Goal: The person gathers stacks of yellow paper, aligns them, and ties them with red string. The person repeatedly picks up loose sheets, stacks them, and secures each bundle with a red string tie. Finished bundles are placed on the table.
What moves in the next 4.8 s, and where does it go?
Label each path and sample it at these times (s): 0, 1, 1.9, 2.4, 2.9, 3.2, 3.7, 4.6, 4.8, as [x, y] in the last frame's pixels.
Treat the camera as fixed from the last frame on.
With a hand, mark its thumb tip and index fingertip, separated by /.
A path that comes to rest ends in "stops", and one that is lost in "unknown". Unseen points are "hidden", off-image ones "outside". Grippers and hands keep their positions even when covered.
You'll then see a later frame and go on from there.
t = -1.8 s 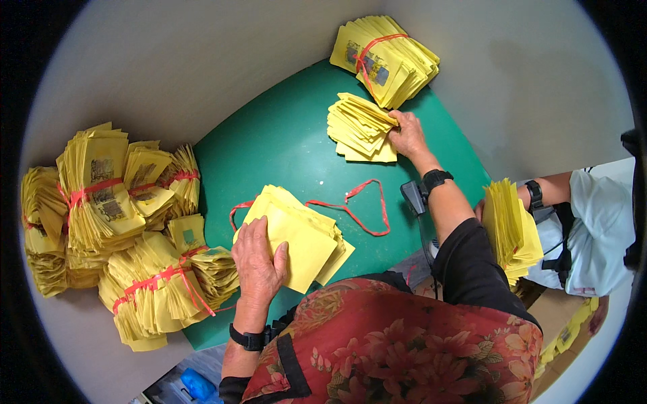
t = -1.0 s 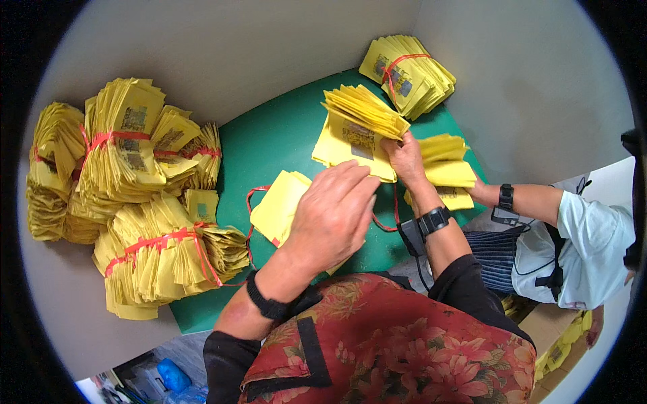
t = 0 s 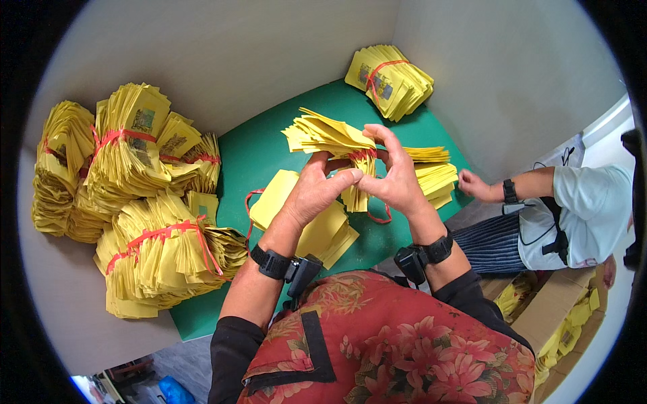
stack of yellow paper sheets: [339, 146] [343, 164] [335, 170] [341, 181] [289, 207] [293, 213] [310, 216] [294, 210] [294, 210]
left hand: [357, 173]/[350, 145] [355, 176]/[347, 144] [354, 174]/[351, 156] [345, 202]/[337, 173] [280, 215]/[281, 206] [279, 229]/[277, 243] [297, 213]/[291, 190] [375, 198]/[371, 158] [388, 191]/[376, 151]
right hand: [351, 175]/[368, 126] [365, 163]/[364, 140] [351, 193]/[354, 163] [387, 173]/[372, 164] [307, 183]/[301, 174] [304, 195]/[309, 184] [307, 201]/[312, 187] [417, 204]/[414, 211] [426, 200]/[423, 205]

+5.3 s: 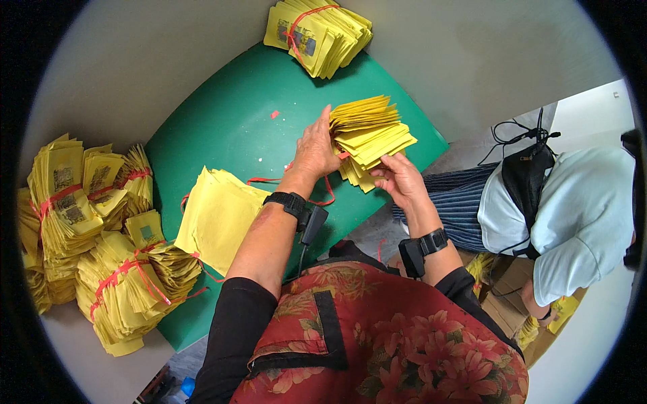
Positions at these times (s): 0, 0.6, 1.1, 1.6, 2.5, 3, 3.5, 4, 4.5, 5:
stack of yellow paper sheets: [370, 138] [379, 141] [377, 139] [376, 147] [364, 185] [358, 208] [362, 219] [357, 218] [361, 224] [350, 223]
left hand: [343, 156]/[326, 107] [351, 151]/[348, 123] [345, 133]/[346, 122] [347, 142]/[342, 128] [329, 153]/[319, 149] [312, 169]/[326, 172] [311, 179]/[324, 178] [297, 178]/[310, 172] [298, 180]/[311, 175] [293, 183]/[307, 175]
right hand: [382, 153]/[380, 156] [389, 147]/[384, 149] [395, 161]/[389, 165] [350, 188]/[368, 157] [372, 195]/[368, 164] [371, 196]/[348, 177] [369, 208]/[350, 179] [364, 211]/[348, 188] [367, 226]/[351, 194] [350, 222]/[346, 199]

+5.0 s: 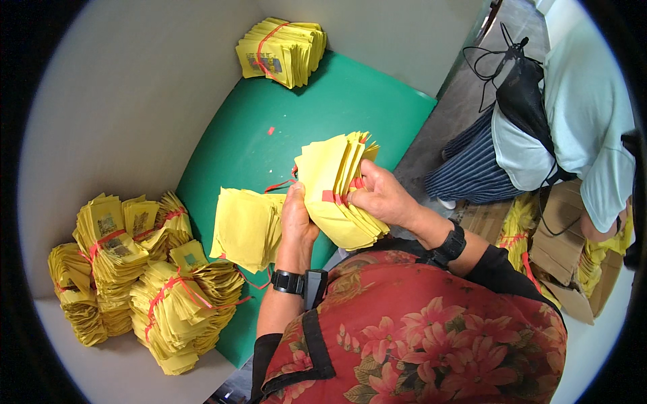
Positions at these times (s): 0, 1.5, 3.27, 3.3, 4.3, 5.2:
stack of yellow paper sheets: [337, 190] [331, 176] [250, 211] [245, 213] [241, 231] [240, 226]
left hand: [298, 180]/[311, 170] [298, 182]/[287, 172] [267, 239]/[246, 207] [265, 239]/[241, 207] [224, 251]/[205, 258] [254, 237]/[239, 216]
right hand: [346, 193]/[338, 175] [342, 199]/[339, 163] [282, 176]/[275, 169] [275, 177]/[268, 168] [238, 209]/[238, 193] [240, 239]/[230, 216]

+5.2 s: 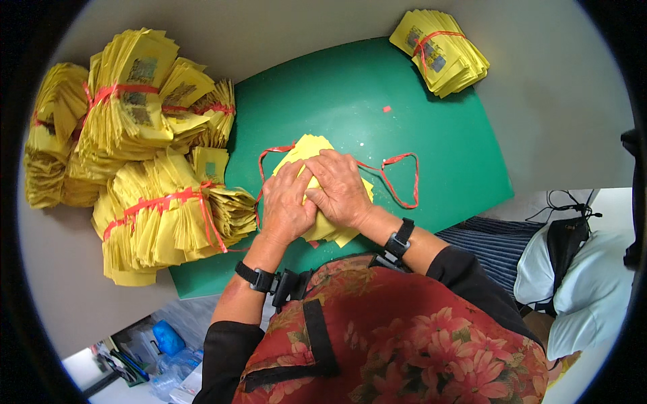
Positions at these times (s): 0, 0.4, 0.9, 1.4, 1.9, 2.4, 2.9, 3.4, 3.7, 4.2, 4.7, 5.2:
stack of yellow paper sheets: [313, 182] [316, 179] [326, 195] stops
red string: [396, 172] [396, 172] [379, 167] [396, 147] [403, 125] [393, 157] [395, 153] [389, 146] stops
right hand: [304, 195]/[309, 163] [304, 190]/[309, 161] [381, 177]/[384, 163] [405, 138]/[405, 133] [456, 108]/[465, 96] [414, 158]/[419, 148] [407, 182]/[408, 177] [407, 215]/[410, 211] [420, 231]/[422, 227] [462, 273]/[457, 268] [452, 227]/[456, 216] [441, 200]/[456, 181]

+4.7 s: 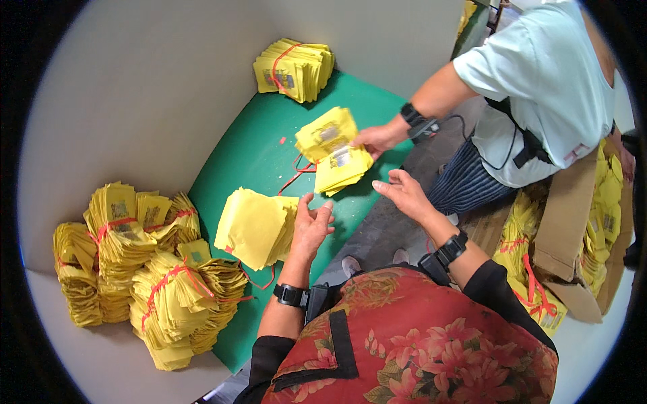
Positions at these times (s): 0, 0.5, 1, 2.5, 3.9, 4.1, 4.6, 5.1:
stack of printed yellow paper sheets: [334, 151] [334, 151] [325, 166] [334, 157] [329, 155] [333, 162] [340, 179] [356, 189]
left hand: [330, 203]/[311, 194] [333, 203]/[318, 185] [321, 181]/[308, 162] [333, 175]/[320, 153] [336, 162]/[338, 158] [343, 171]/[344, 166] [350, 183]/[347, 173] [349, 199]/[346, 178]
right hand: [375, 186]/[389, 175] [370, 173]/[377, 149] [373, 171]/[378, 162] [382, 145]/[380, 146] [394, 159]/[384, 155] [389, 162]/[376, 160] [385, 177]/[375, 174] [387, 179]/[379, 177]

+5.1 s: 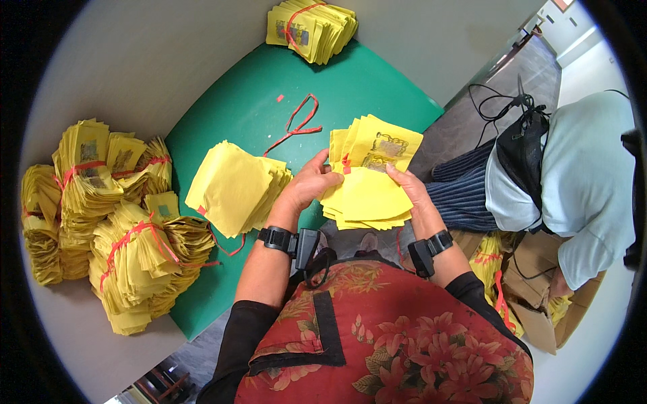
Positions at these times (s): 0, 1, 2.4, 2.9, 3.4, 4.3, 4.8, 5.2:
stack of printed yellow paper sheets: [370, 174] [366, 183] [392, 191] [388, 196] [390, 197] [389, 204] [392, 208] [391, 210]
left hand: [342, 176]/[343, 153] [340, 175]/[339, 171] [357, 173]/[359, 173] [358, 181]/[346, 184] [365, 202]/[354, 204] [357, 206]/[351, 202] [353, 198]/[349, 192] [362, 196]/[361, 187]
right hand: [386, 164]/[376, 159] [389, 169]/[371, 170] [405, 183]/[384, 178] [402, 188]/[390, 171] [403, 187]/[392, 171] [408, 188]/[393, 175] stops

